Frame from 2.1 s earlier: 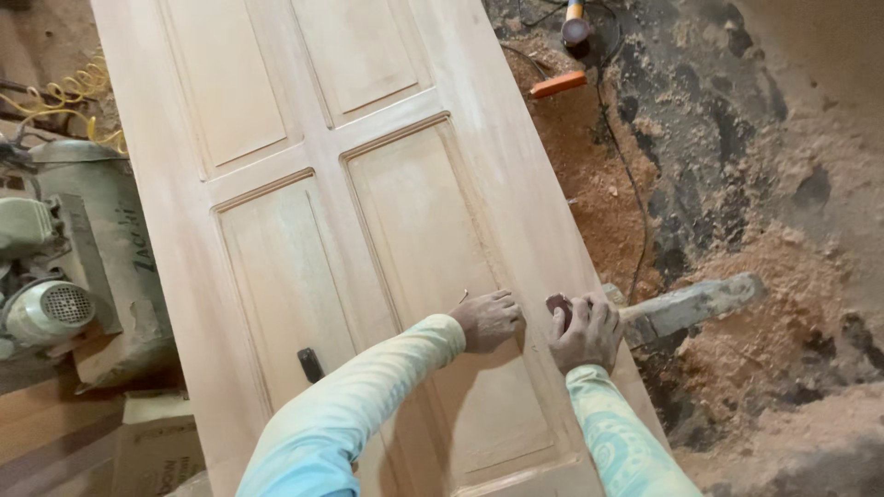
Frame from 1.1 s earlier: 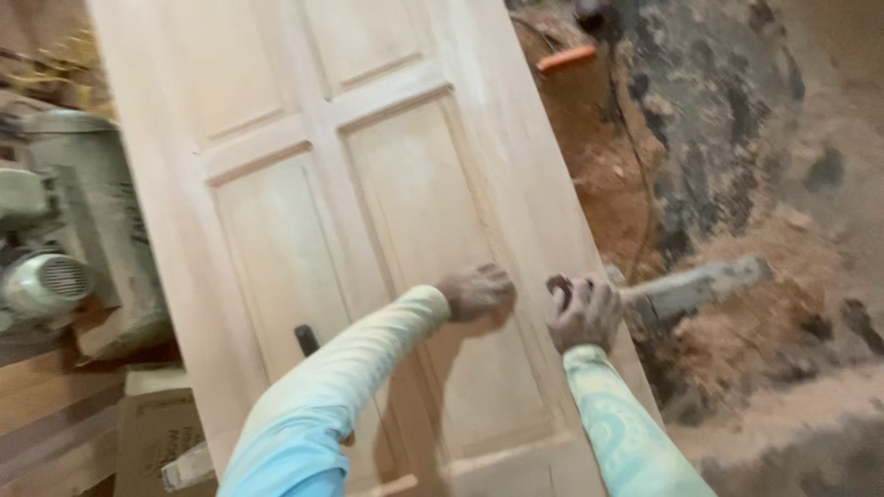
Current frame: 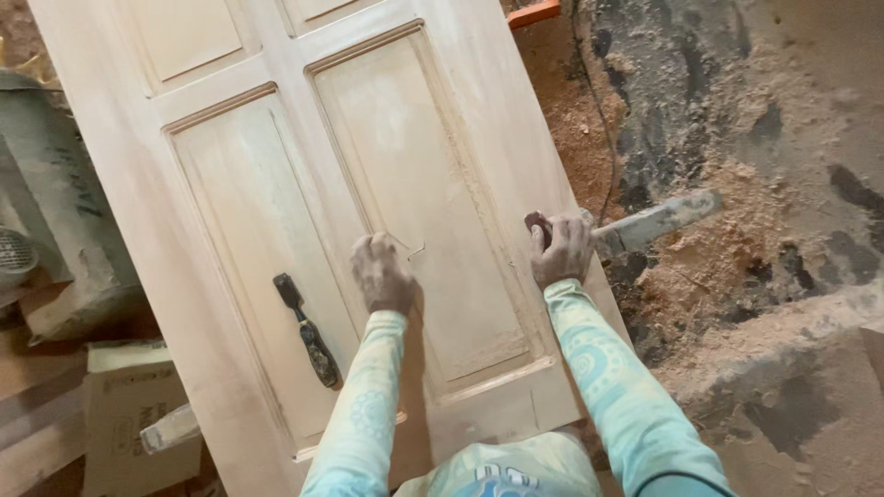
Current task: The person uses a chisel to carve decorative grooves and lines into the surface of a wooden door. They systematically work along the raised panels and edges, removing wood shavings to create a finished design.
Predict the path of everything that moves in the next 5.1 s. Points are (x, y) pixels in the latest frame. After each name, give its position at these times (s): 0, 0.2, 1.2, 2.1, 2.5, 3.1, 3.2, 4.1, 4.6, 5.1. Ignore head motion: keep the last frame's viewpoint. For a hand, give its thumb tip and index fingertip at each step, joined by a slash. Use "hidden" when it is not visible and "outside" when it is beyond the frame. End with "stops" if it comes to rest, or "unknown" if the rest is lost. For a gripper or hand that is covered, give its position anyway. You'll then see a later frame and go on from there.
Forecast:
folded dark red sandpaper: (537, 225) (519, 299) (480, 196) (438, 73) (490, 237) (515, 284) (523, 304) (446, 376) (468, 373) (437, 376)
left hand: (399, 257)/(387, 235) (394, 286)/(365, 256) (396, 285)/(370, 258) (401, 289)/(378, 258) (402, 287)/(377, 258) (398, 279)/(376, 251) (398, 279)/(376, 251) (384, 384)/(359, 369) stops
right hand: (533, 234)/(544, 227) (516, 298)/(521, 286) (485, 213)/(484, 205) (444, 82)/(443, 76) (485, 224)/(486, 215) (516, 283)/(515, 272) (527, 312)/(523, 301) (450, 376)/(449, 370) stops

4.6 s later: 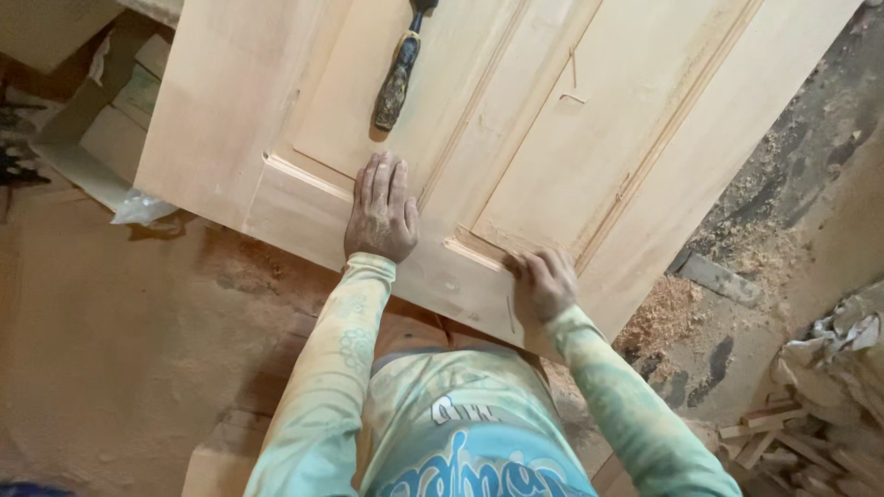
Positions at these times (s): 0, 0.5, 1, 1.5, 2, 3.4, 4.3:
folded dark red sandpaper: (514, 262) (476, 239) (521, 260) (486, 220) (532, 108) outside (544, 87)
left hand: (410, 203)/(399, 164) (410, 198)/(402, 160) (413, 202)/(405, 162) (384, 204)/(384, 160) outside outside outside
right hand: (501, 247)/(505, 248) (494, 247)/(498, 247) (520, 256)/(522, 251) (480, 214)/(486, 219) (522, 120)/(524, 126) outside (550, 78)/(557, 81)

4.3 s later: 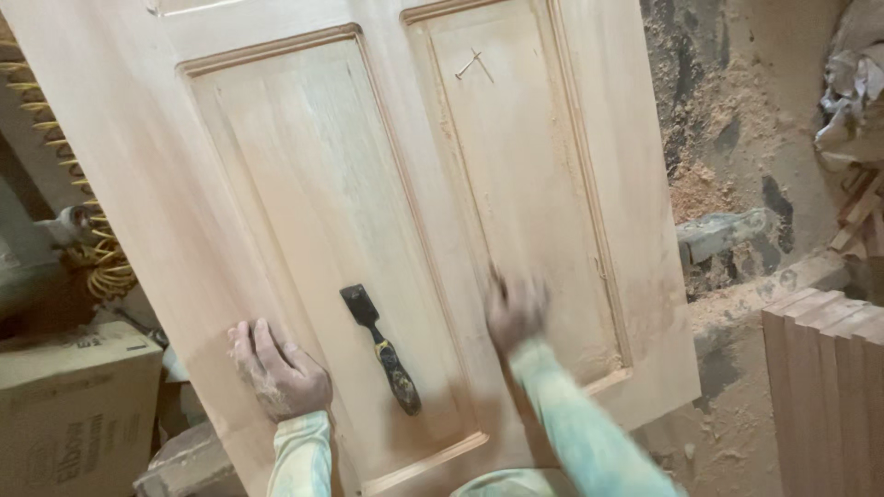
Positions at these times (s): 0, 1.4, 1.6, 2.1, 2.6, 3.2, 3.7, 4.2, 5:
folded dark red sandpaper: (496, 282) (505, 9) (462, 25) (531, 279) hidden hidden (494, 294) (438, 111) (451, 130)
left hand: (285, 343)/(258, 319) (299, 328)/(271, 307) (305, 326)/(275, 305) (316, 351)/(288, 337) (329, 381)/(305, 375) (354, 287)/(320, 264) (374, 358)/(331, 334) (387, 344)/(329, 318) (389, 328)/(326, 299)
right hand: (493, 272)/(500, 272) (489, 5)/(482, 0) (474, 10)/(470, 3) (536, 279)/(533, 266) (474, 342)/(470, 325) (483, 390)/(478, 370) (499, 315)/(500, 296) (443, 143)/(443, 128) (447, 121)/(441, 103)

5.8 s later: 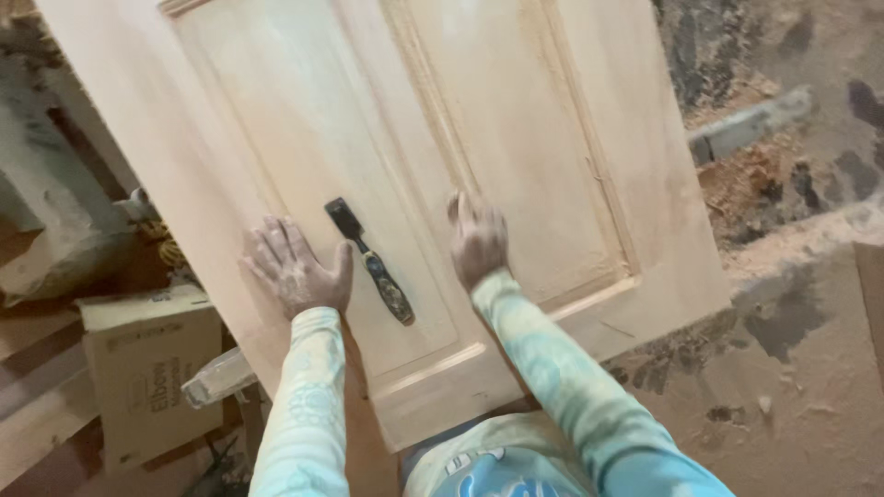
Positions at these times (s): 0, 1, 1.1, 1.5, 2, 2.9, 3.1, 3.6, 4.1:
folded dark red sandpaper: (454, 208) (493, 279) (475, 232) (476, 230) (445, 141) (399, 22) (452, 170) (477, 230) (405, 32)
right hand: (463, 233)/(465, 213) (496, 271)/(499, 273) (474, 228)/(476, 230) (477, 219)/(477, 218) (440, 121)/(439, 122) (399, 27)/(400, 28) (452, 162)/(455, 162) (481, 230)/(484, 230) (409, 31)/(412, 40)

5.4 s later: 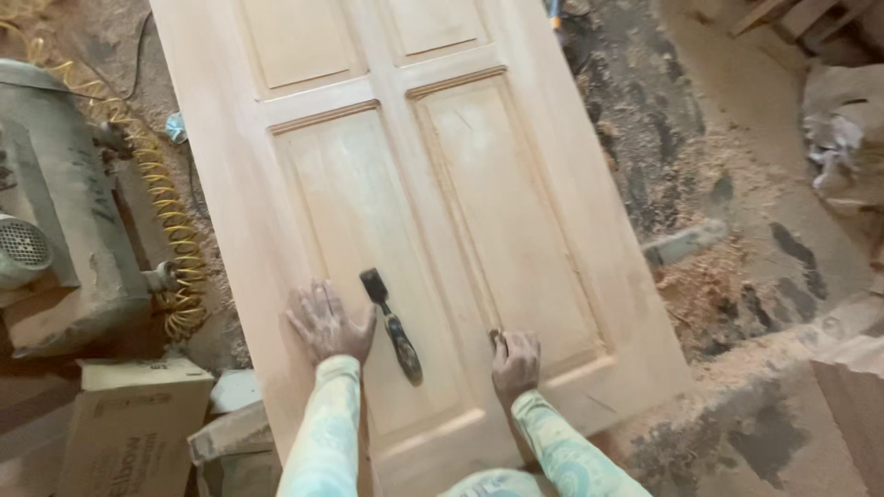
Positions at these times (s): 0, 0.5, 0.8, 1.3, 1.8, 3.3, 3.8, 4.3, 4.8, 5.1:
black-handled wood chisel: (392, 324) (392, 324) (392, 324) (392, 324) (392, 324) (379, 312) (495, 285) (509, 318) (527, 329) (527, 329)
folded dark red sandpaper: (497, 340) (565, 384) (574, 296) (519, 60) (450, 47) (533, 314) (542, 340) (519, 367) (517, 371) (496, 334)
left hand: (371, 304)/(323, 278) (428, 320)/(394, 291) (464, 265)/(428, 239) (475, 214)/(427, 191) (474, 205)/(426, 182) (422, 313)/(380, 305) (503, 302)/(489, 289) (519, 336)/(501, 318) (511, 398)/(478, 379) (525, 418)/(503, 405)
right hand: (495, 326)/(496, 326) (560, 346)/(555, 353) (563, 278)/(562, 277) (511, 74)/(516, 67) (452, 66)/(458, 57) (533, 298)/(540, 302) (552, 309)/(555, 310) (525, 322)/(526, 319) (508, 335)/(509, 333) (509, 297)/(510, 293)

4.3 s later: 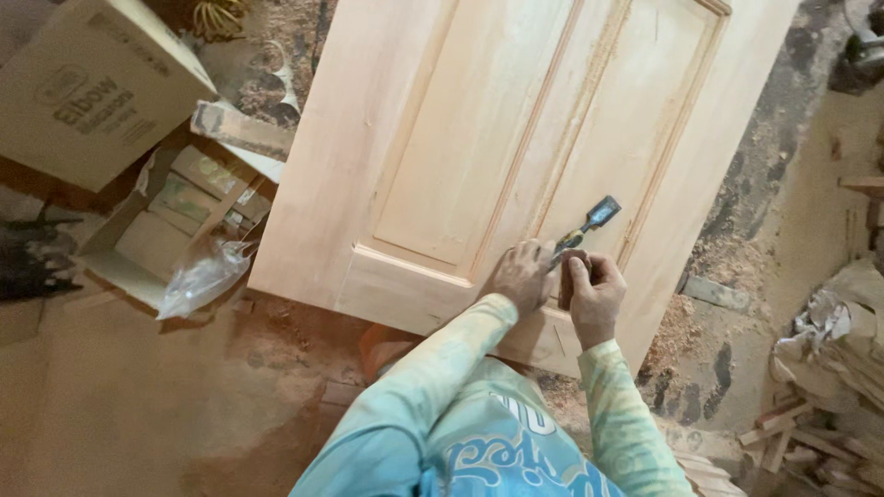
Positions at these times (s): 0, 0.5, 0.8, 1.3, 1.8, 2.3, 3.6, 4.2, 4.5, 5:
black-handled wood chisel: (569, 242) (583, 261) (583, 261) (602, 272) (548, 196) (536, 176) (545, 164) (541, 168) (542, 173) (548, 174)
folded dark red sandpaper: (570, 277) (553, 282) (567, 237) (567, 237) (567, 237) (567, 237) (567, 237) (567, 237) (567, 237) hidden
left hand: (547, 268)/(547, 241) (496, 307)/(483, 270) (495, 331)/(484, 308) (471, 306)/(463, 286) (417, 184)/(394, 139) (421, 169)/(399, 121) (428, 164)/(403, 113) stops
right hand: (575, 258)/(576, 257) (541, 258)/(541, 259) (569, 231)/(570, 229) (587, 268)/(586, 250) (554, 179)/(552, 184) (547, 158)/(544, 176) (548, 163)/(568, 156) (545, 174)/(559, 162) (548, 173)/(559, 162) (552, 177)/(562, 171)

